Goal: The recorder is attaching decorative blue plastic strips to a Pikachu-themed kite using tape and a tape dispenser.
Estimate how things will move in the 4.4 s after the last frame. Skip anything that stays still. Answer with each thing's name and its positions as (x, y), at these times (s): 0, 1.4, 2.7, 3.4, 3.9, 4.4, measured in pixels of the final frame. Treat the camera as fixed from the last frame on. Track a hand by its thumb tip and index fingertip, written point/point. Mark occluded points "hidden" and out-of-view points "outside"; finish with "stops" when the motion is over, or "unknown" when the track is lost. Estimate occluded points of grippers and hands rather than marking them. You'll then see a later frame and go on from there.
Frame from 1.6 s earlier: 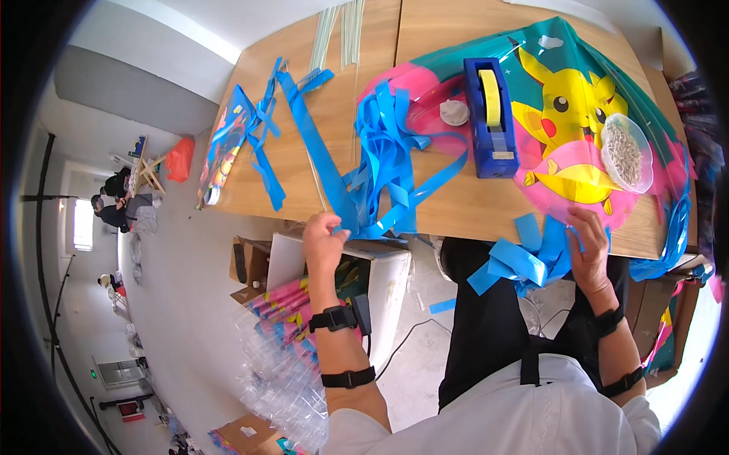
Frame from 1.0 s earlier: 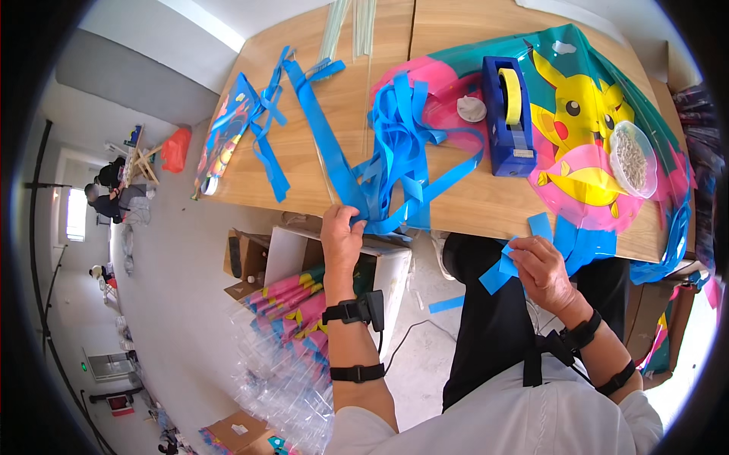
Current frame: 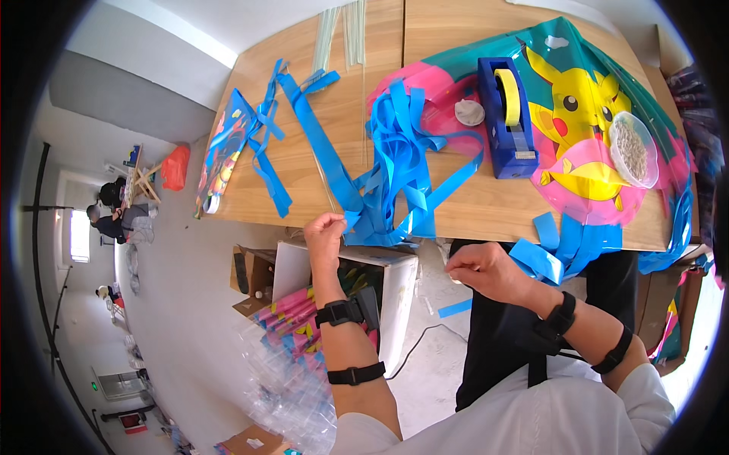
bunch of long blue plastic strips: (320, 148) (324, 170) (602, 319) (607, 322) (606, 300) (608, 276)
left hand: (346, 219)/(345, 218) (310, 115)/(312, 105) (516, 351)/(515, 331) (589, 313)/(585, 306) (612, 254)/(605, 246) (595, 273)/(589, 283)
right hand: (456, 273)/(454, 272) (513, 267)/(493, 256) (657, 269)/(658, 271) (586, 333)/(574, 334) (585, 312)/(572, 318) (601, 280)/(584, 288)

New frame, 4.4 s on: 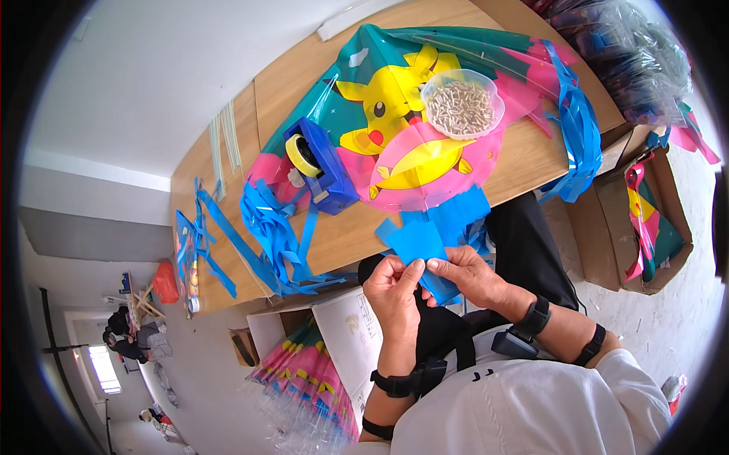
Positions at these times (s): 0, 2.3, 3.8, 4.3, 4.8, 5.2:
bunch of long blue plastic strips: (426, 257) (460, 240) (449, 224) (441, 217) (423, 238) (419, 236)
single blue plastic strip: hidden hidden (419, 230) (415, 211) stops
left hand: (417, 259)/(416, 270) (303, 178)/(298, 177) (364, 252)/(348, 237) (435, 239)/(419, 218) (430, 243)/(419, 217) (430, 244)/(420, 217)
right hand: (430, 262)/(419, 274) (444, 255)/(454, 254) (432, 233)/(438, 239) (429, 223)/(431, 231) (438, 241)/(422, 210) (437, 238)/(424, 203)

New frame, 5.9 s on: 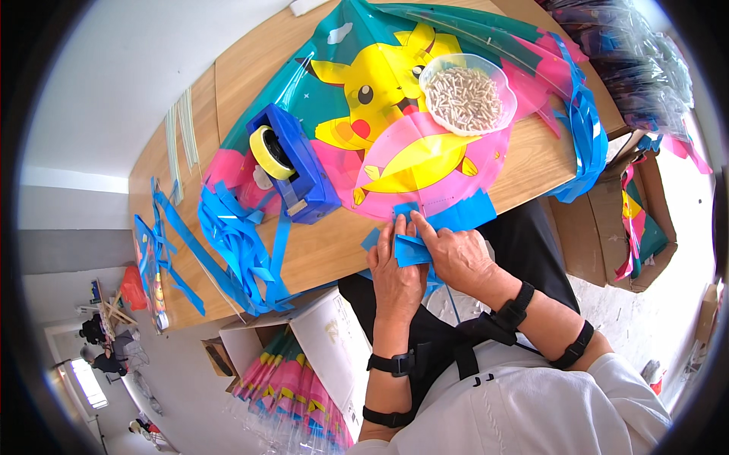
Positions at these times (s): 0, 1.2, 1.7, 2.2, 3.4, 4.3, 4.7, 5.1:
bunch of long blue plastic strips: (415, 249) (409, 246) (409, 246) (410, 248) (414, 248) (453, 232) (456, 232) (492, 221)
piece of clear tape: hidden (294, 210) (297, 217) (364, 203) (400, 201) hidden hidden hidden
left hand: (423, 254)/(412, 225) (283, 213)/(281, 217) (295, 220)/(295, 226) (370, 206)/(366, 206) (391, 197)/(383, 206) (431, 231)/(427, 243) (439, 229)/(436, 243) (433, 235)/(428, 250)
right hand: (432, 249)/(421, 212) (436, 245)/(418, 213) (435, 246)/(419, 213) (434, 246)/(417, 212) (435, 250)/(418, 213) (458, 216)/(443, 228) (453, 225)/(446, 230) (480, 221)/(474, 221)

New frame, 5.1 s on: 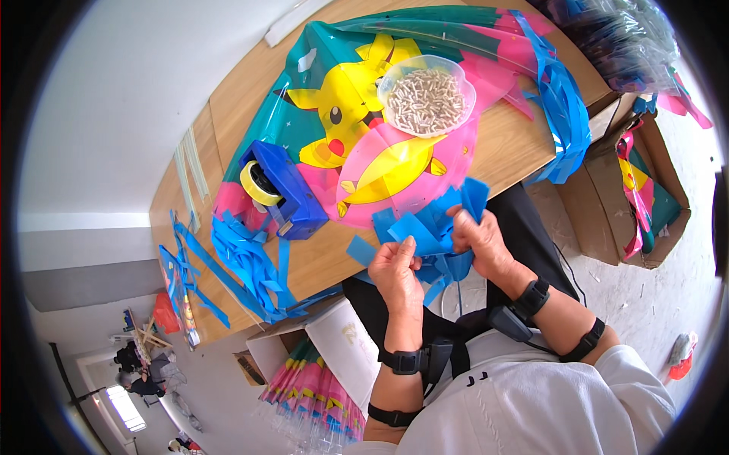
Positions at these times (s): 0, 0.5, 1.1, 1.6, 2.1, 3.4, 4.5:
bunch of long blue plastic strips: (467, 216) (457, 217) (453, 212) (428, 239) (425, 243) hidden (421, 241)
single blue plastic strip: (412, 232) (378, 258) (416, 210) (413, 209) (414, 210) hidden (415, 211)
piece of clear tape: hidden hidden hidden hidden hidden (289, 231) (408, 201)
left hand: (411, 236)/(408, 251) (366, 253)/(353, 249) (437, 243)/(419, 217) (431, 241)/(420, 214) (433, 250)/(424, 223) (286, 236)/(284, 240) (406, 201)/(404, 201)
right hand: (452, 219)/(451, 218) (435, 228)/(444, 229) (432, 226)/(432, 226) (434, 243)/(428, 215) (441, 245)/(429, 212) unknown

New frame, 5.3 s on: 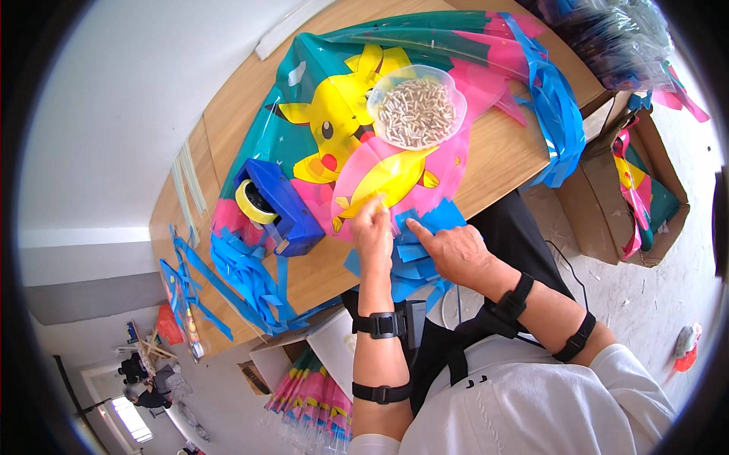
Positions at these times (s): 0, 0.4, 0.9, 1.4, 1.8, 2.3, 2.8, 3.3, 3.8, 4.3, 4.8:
bunch of long blue plastic strips: (413, 249) (416, 247) (455, 207) (453, 227) (426, 236) (425, 258) (418, 255) (427, 247) (427, 245) (423, 257) (451, 249)
left hand: (385, 206)/(385, 197) (382, 191)/(381, 178) (408, 213)/(390, 187) (425, 254)/(424, 247) (421, 254)/(422, 256) (408, 253)/(408, 263) (401, 254)/(402, 264) (256, 232)/(256, 236) (253, 220)/(251, 219) (409, 269)/(411, 268) (405, 267)/(406, 273)
right hand: (437, 248)/(417, 221) (440, 251)/(419, 224) (449, 234)/(450, 226) (440, 254)/(450, 238) (425, 259)/(438, 234) (422, 251)/(419, 260) (418, 253)/(414, 256) (433, 248)/(425, 248) (434, 245)/(427, 246) (427, 256)/(423, 261) (433, 265)/(438, 260)

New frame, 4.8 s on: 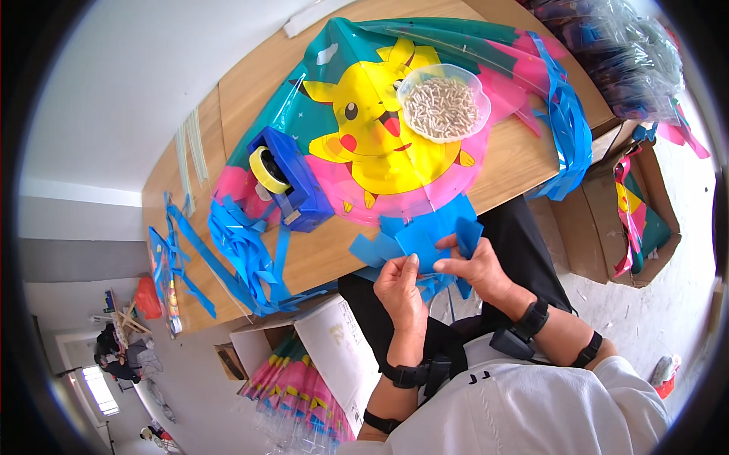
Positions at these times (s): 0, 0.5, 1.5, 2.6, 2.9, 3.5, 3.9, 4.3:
bunch of long blue plastic strips: (461, 241) (465, 223) (460, 217) (461, 217) (460, 216) (458, 217) (449, 232) (429, 250)
single blue plastic strip: (421, 241) (395, 259) (418, 212) stops
left hand: (413, 255)/(413, 261) (373, 260)/(360, 260) (435, 249)/(421, 221) (437, 250)/(421, 224) (444, 247)/(423, 222) (442, 246)/(420, 221) (435, 247)/(420, 220) (431, 248)/(422, 218)
right hand: (443, 255)/(448, 251) (440, 234)/(442, 237) (436, 228)/(441, 235) (437, 227)/(443, 234) (436, 228)/(441, 235) (433, 227)/(440, 236) (438, 242)/(445, 227) (439, 252)/(429, 216)

